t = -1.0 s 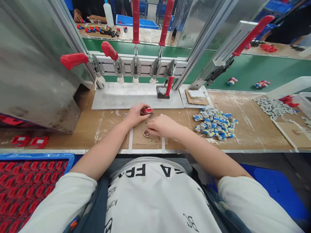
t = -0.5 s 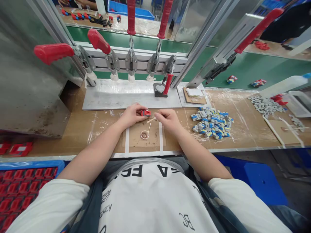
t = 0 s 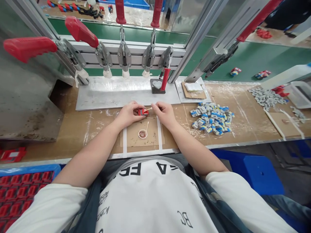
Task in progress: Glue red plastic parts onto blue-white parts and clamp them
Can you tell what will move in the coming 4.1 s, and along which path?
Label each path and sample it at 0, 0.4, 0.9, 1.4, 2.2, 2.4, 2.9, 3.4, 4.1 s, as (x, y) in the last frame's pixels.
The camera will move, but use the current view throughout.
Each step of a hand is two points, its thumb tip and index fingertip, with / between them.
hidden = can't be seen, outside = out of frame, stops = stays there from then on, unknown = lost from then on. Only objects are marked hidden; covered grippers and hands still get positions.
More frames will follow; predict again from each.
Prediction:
red plastic housing: (141, 112) (142, 112) (142, 113) (142, 112) (138, 102) (141, 104) (154, 113) (160, 119) (161, 97)
blue-white plastic part: hidden hidden hidden hidden hidden (191, 109) (172, 107) (173, 119) (163, 99)
thin glue applicator stick: (148, 109) (150, 109) (150, 111) (148, 111) (146, 128) stops
left hand: (146, 117)/(146, 110) (146, 117)/(146, 110) (145, 117)/(146, 111) (145, 117)/(147, 110) (145, 107)/(139, 96) (147, 109)/(141, 99) (155, 120)/(150, 106) (159, 126)/(154, 112) (161, 100)/(158, 93)
right hand: (151, 103)/(158, 112) (152, 104)/(160, 113) (153, 106)/(162, 114) (150, 106)/(160, 114) (194, 114)/(195, 112) (191, 112)/(188, 111) (176, 110)/(168, 101) (168, 123)/(166, 116) (165, 102)/(161, 99)

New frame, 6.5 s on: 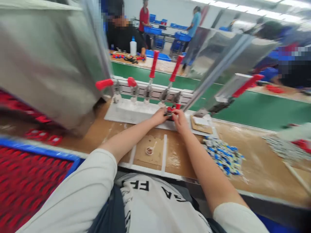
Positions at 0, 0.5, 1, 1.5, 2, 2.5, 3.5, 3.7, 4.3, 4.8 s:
red plastic housing: hidden hidden hidden (130, 138) (128, 131) stops
thin glue applicator stick: (154, 146) (154, 146) (154, 147) (155, 148) (155, 148) (161, 129) (162, 132) (161, 131) (154, 146) (154, 146)
right hand: (174, 114)/(173, 113) (167, 131)/(167, 127) (157, 146)/(162, 148) (151, 148)/(158, 152) (157, 142)/(166, 147) (167, 125)/(170, 134) (165, 128)/(173, 135) (164, 130)/(170, 136) (166, 146)/(170, 143) (205, 152)/(203, 146)

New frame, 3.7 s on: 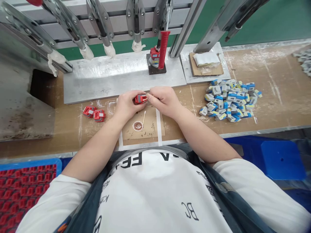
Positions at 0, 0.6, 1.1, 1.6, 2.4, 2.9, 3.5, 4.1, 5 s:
red plastic housing: (140, 99) (130, 90) (132, 88) (139, 98) (143, 97) (204, 67) (211, 47) stops
blue-white plastic part: hidden hidden (213, 103) (153, 88) (148, 87) hidden hidden hidden hidden
thin glue applicator stick: (145, 96) (142, 119) stops
large red-handled toggle clamp: outside outside outside outside outside outside hidden outside (273, 27)
left hand: (144, 103)/(145, 95) (140, 91)/(135, 87) (145, 92)/(139, 83) (147, 104)/(145, 102) (143, 73)/(139, 99) (213, 76)/(214, 61) (217, 55)/(211, 48) (217, 54)/(210, 52) (217, 54)/(211, 51)
right hand: (146, 94)/(158, 101) (155, 116)/(160, 110) (209, 105)/(206, 99) (156, 95)/(143, 83) (154, 102)/(143, 87) (212, 57)/(209, 59) unknown

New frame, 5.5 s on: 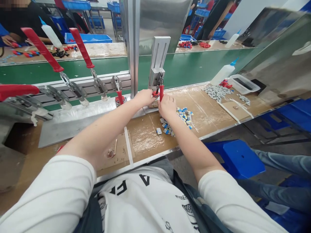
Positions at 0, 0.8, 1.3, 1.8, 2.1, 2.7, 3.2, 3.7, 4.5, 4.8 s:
red plastic housing: (69, 152) (71, 156) (81, 153) (99, 126) (104, 131) (109, 132) (110, 132) (111, 134) (101, 124) (98, 126)
blue-white plastic part: (159, 131) (159, 131) (159, 131) (159, 131) (159, 131) (159, 131) (159, 131) (159, 131) (156, 131) (139, 125)
thin glue applicator stick: (115, 148) (115, 148) (113, 151) (111, 153) (109, 155) (113, 127) (115, 127) (114, 131) (112, 149) (112, 149)
left hand: (155, 101)/(152, 98) (78, 157)/(75, 150) (84, 155)/(86, 147) (103, 132)/(101, 120) (109, 135)/(109, 125) (113, 137)/(112, 129) (114, 137)/(112, 129) (115, 138)/(114, 130) (102, 127)/(103, 119) (98, 131)/(100, 119)
right hand: (158, 100)/(162, 96) (137, 132)/(134, 133) (107, 151)/(115, 150) (100, 159)/(112, 154) (102, 154)/(116, 151) (112, 121)/(122, 127) (113, 120)/(122, 127) (110, 124)/(120, 130) (156, 133)/(155, 130) (137, 124)/(135, 122)

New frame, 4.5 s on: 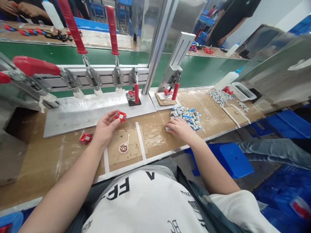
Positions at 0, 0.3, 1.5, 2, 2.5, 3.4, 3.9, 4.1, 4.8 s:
red plastic housing: (131, 94) (131, 94) (131, 94) (131, 94) (131, 94) (134, 93) (147, 126) stops
red plastic housing: (120, 116) (119, 117) (122, 125) (122, 122) (137, 114) (118, 103) (130, 97) (132, 96) (132, 94)
blue-white plastic part: (168, 128) (156, 120) (124, 122) (126, 118) hidden hidden hidden hidden hidden
small red-handled toggle clamp: (137, 93) (137, 93) (137, 93) (137, 93) (137, 93) (138, 87) (142, 89) (144, 79) (141, 88)
left hand: (122, 119)/(119, 111) (119, 122)/(118, 111) (119, 120)/(124, 121) (121, 118)/(124, 117) (142, 121)/(141, 110) (128, 103)/(121, 100) (135, 101)/(130, 96) (136, 98)/(132, 94) (136, 96)/(132, 92)
right hand: (168, 130)/(168, 128) (156, 119)/(152, 117) (127, 124)/(117, 115) (123, 124)/(119, 109) (134, 113)/(133, 120) (132, 95)/(138, 91) (142, 108)/(144, 98) (146, 89)/(139, 83) (144, 94)/(137, 92)

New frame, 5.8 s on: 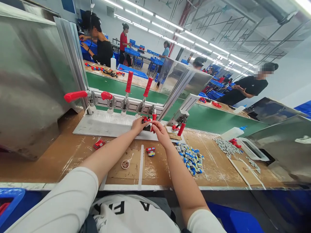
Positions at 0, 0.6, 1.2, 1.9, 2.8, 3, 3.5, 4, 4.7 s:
red plastic housing: (99, 144) (102, 147) (133, 134) (134, 141) (135, 145) (135, 145) (135, 145) (134, 137) (135, 138)
thin glue applicator stick: (130, 160) (130, 160) (130, 161) (130, 162) (142, 142) (143, 143) (140, 144) (132, 160) (132, 160)
left hand: (149, 122)/(147, 119) (108, 142)/(101, 137) (135, 140)/(134, 133) (137, 146)/(138, 140) (138, 151)/(139, 144) (138, 150)/(139, 144) (137, 149)/(139, 143) (137, 142)/(136, 134) (137, 146)/(136, 135)
right hand: (153, 126)/(149, 123) (140, 136)/(143, 136) (122, 162)/(130, 162) (130, 159)/(137, 163) (145, 137)/(147, 145) (146, 138)/(149, 146) (142, 140)/(145, 147) (137, 158)/(141, 155) (178, 166)/(176, 162)

